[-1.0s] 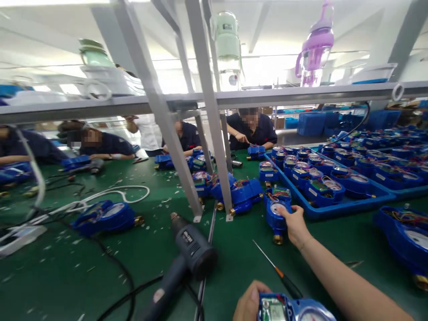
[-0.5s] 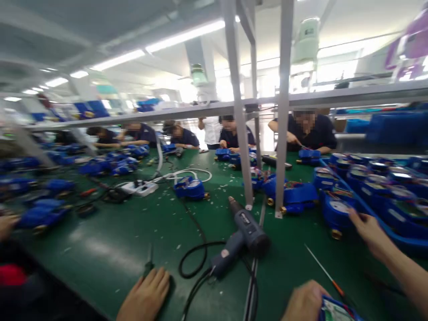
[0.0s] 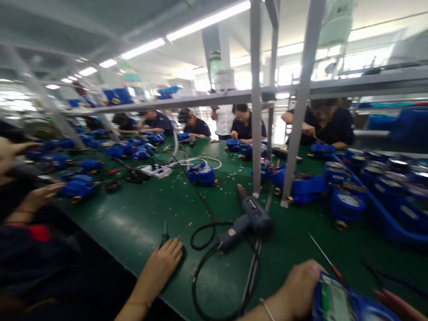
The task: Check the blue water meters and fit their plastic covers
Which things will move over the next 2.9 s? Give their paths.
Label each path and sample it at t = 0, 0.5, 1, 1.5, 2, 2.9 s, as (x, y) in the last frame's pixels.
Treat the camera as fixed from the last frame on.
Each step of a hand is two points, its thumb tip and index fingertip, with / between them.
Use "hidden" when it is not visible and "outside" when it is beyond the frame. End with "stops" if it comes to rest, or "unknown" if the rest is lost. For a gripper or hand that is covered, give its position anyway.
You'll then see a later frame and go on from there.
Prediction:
blue water meter with open electronics compartment: (348, 305) (356, 309) (360, 296) (361, 298) (353, 284) (356, 288)
screwdriver with orange and black handle: (336, 271) (336, 271) (336, 271) (336, 271) (360, 302) outside
blue plastic cover with LCD module: (333, 300) (330, 285) (340, 275) (339, 277) (334, 276) (335, 280)
left hand: (258, 243)/(262, 250) (318, 248)/(330, 265) (346, 307)/(342, 247) (339, 305)/(332, 248) (349, 303)/(317, 248) (351, 305)/(317, 252)
right hand: (353, 282)/(332, 272) (418, 306)/(375, 285) (411, 291)/(377, 280) (412, 288)/(373, 276) unknown

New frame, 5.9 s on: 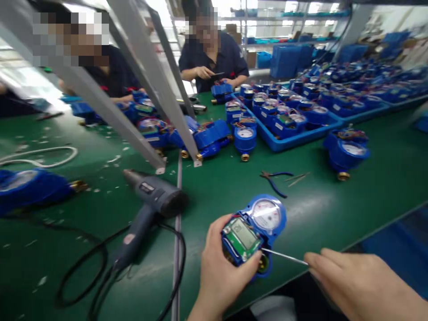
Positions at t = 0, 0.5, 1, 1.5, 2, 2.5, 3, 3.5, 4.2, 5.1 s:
blue water meter with open electronics compartment: (254, 232) (249, 220) (249, 217) (250, 218) (246, 218) (252, 223) (254, 233) (259, 240) (257, 238) (250, 237)
screwdriver with orange and black handle: (308, 264) (316, 254) (311, 254) (313, 258) (302, 258) (336, 217) (292, 211) stops
blue plastic cover with LCD module: (241, 238) (235, 228) (235, 226) (237, 227) (232, 227) (238, 232) (234, 234) (239, 239) (237, 235) (226, 232)
left hand: (252, 249)/(233, 219) (251, 236)/(225, 208) (252, 234)/(224, 210) (255, 235)/(225, 211) (248, 232)/(223, 211) (251, 240)/(230, 212) (248, 254)/(236, 213) (248, 261)/(242, 215) (248, 256)/(242, 212) (235, 261)/(231, 203)
right hand: (327, 271)/(311, 272) (355, 279)/(332, 278) (352, 288)/(326, 280) (345, 281)/(332, 284) (334, 278)/(319, 278) (341, 228)/(333, 225) (282, 235)/(281, 193) (280, 268)/(272, 209) (277, 272)/(272, 211) (268, 270)/(274, 214)

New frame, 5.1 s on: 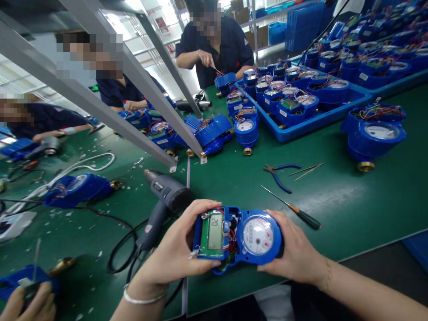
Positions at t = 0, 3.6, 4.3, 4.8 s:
blue water meter with open electronics compartment: (239, 238) (234, 255) (237, 266) (240, 264)
blue plastic cover with LCD module: (211, 235) hidden (254, 232) (257, 229)
left hand: (220, 262)/(217, 206) (222, 256)/(231, 241) (238, 261)/(243, 243) (231, 244)/(236, 236)

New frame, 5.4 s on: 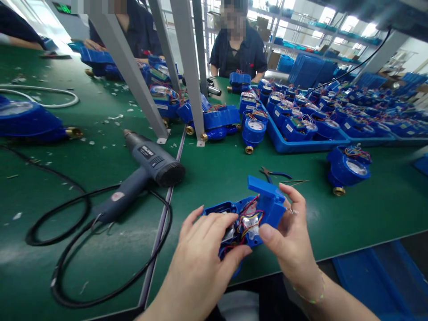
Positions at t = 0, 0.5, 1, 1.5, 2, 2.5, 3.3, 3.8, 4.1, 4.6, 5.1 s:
blue water meter with open electronics compartment: (239, 227) (240, 224) (242, 223) (239, 230) (235, 227) (227, 219) (234, 240) (250, 222) (252, 220) (243, 202) (250, 198)
screwdriver with orange and black handle: hidden hidden (258, 188) (258, 188) (258, 188) (280, 200) (309, 193) stops
blue plastic cover with LCD module: (269, 202) (268, 211) (265, 212) (231, 207) (205, 191) (185, 190) (203, 216) (207, 231) (213, 227) (219, 227) (229, 227)
left hand: (240, 244)/(236, 225) (251, 236)/(251, 219) (256, 239)/(264, 248) (229, 218)/(225, 186) (201, 195)/(200, 191) (177, 194)/(183, 195) (198, 214)/(192, 215) (196, 220)/(206, 208) (210, 220)/(215, 209) (226, 220)/(210, 211) (243, 227)/(212, 214)
right hand: (260, 229)/(280, 190) (281, 232)/(280, 188) (277, 240)/(276, 191) (261, 219)/(249, 180) (264, 232)/(269, 194) (286, 211)/(274, 202) (249, 196)/(235, 193) (278, 185)/(261, 185) (269, 227)/(277, 200) (260, 212)/(262, 196) (247, 227)/(251, 221)

